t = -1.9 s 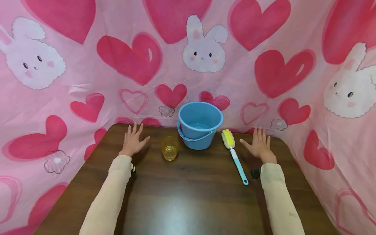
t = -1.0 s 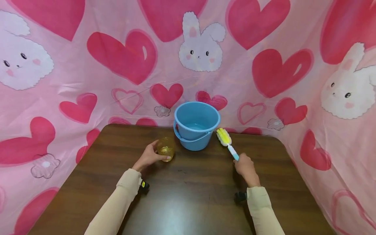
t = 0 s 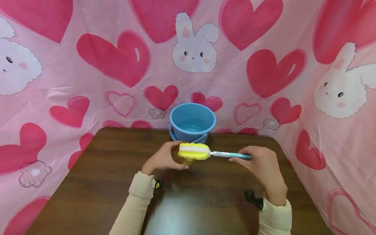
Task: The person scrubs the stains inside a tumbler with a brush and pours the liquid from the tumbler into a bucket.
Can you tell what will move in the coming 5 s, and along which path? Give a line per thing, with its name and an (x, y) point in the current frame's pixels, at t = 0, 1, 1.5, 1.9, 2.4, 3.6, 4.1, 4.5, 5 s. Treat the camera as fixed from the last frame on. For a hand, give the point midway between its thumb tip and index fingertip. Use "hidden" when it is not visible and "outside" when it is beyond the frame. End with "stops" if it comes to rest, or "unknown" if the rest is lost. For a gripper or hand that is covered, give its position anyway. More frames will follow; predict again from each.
amber transparent tumbler: (182, 155) (184, 157) (187, 159) (188, 160) (185, 160) (189, 163) (187, 165) (190, 167) (191, 170)
yellow sponge brush with blue and white handle: (219, 154) (207, 156) (222, 154) (215, 156) (216, 156) (221, 153) (214, 157) (219, 157) (216, 159)
left hand: (188, 158) (189, 162) (194, 162) (194, 163) (192, 162) (194, 167) (194, 168) (197, 168) (198, 172)
right hand: (236, 159) (220, 158) (238, 156) (229, 158) (233, 157) (234, 149) (226, 153) (235, 154) (229, 155)

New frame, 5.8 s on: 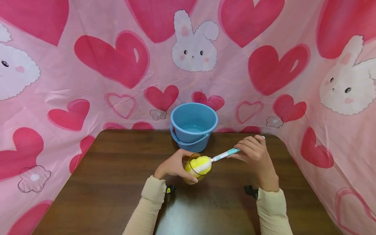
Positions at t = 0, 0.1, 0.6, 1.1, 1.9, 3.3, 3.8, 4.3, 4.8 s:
yellow sponge brush with blue and white handle: (220, 157) (218, 156) (227, 157) (220, 158) (220, 159) (230, 159) (223, 161) (231, 158) (223, 157)
right hand: (233, 153) (230, 153) (242, 153) (235, 152) (233, 153) (246, 156) (237, 158) (248, 156) (237, 155)

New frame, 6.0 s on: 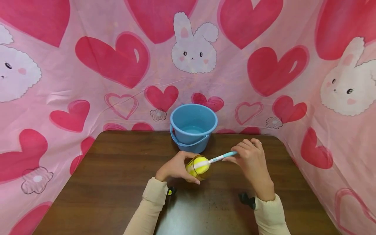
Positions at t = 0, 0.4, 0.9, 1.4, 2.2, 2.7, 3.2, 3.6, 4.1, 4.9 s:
yellow sponge brush with blue and white handle: (217, 159) (230, 155) (222, 157) (219, 159) (220, 160) (224, 160) (220, 160) (219, 161) (227, 158) (219, 161)
right hand: (230, 157) (245, 154) (233, 155) (234, 157) (233, 159) (240, 157) (232, 158) (231, 158) (243, 156) (231, 158)

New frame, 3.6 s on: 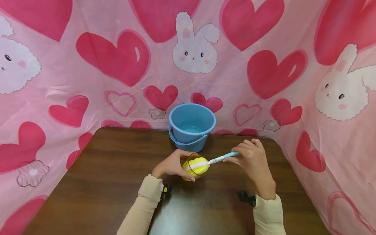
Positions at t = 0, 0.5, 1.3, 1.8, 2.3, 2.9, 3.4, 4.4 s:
yellow sponge brush with blue and white handle: (217, 160) (225, 157) (217, 160) (226, 157) (216, 159) (225, 157) (216, 157) (218, 160)
right hand: (229, 158) (241, 156) (229, 157) (241, 155) (228, 157) (240, 155) (227, 156) (229, 157)

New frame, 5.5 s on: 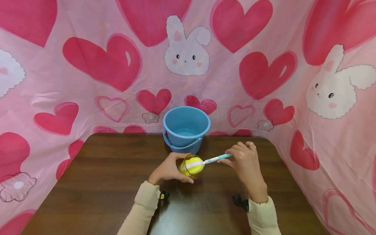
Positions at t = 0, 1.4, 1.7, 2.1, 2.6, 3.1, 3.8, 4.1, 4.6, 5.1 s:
amber transparent tumbler: (189, 166) (191, 169) (192, 169) (193, 169) (190, 170) (185, 165) (186, 168) (182, 167) stops
yellow sponge brush with blue and white handle: (212, 160) (215, 164) (221, 164) (221, 163) (216, 162) (214, 157) (212, 158) (209, 161) (207, 160) (210, 159)
left hand: (195, 171) (196, 174) (197, 173) (196, 172) (195, 174) (191, 168) (192, 170) (189, 169) stops
right hand: (224, 160) (227, 164) (234, 162) (234, 162) (228, 161) (226, 156) (225, 155) (225, 161) (220, 160) (225, 158)

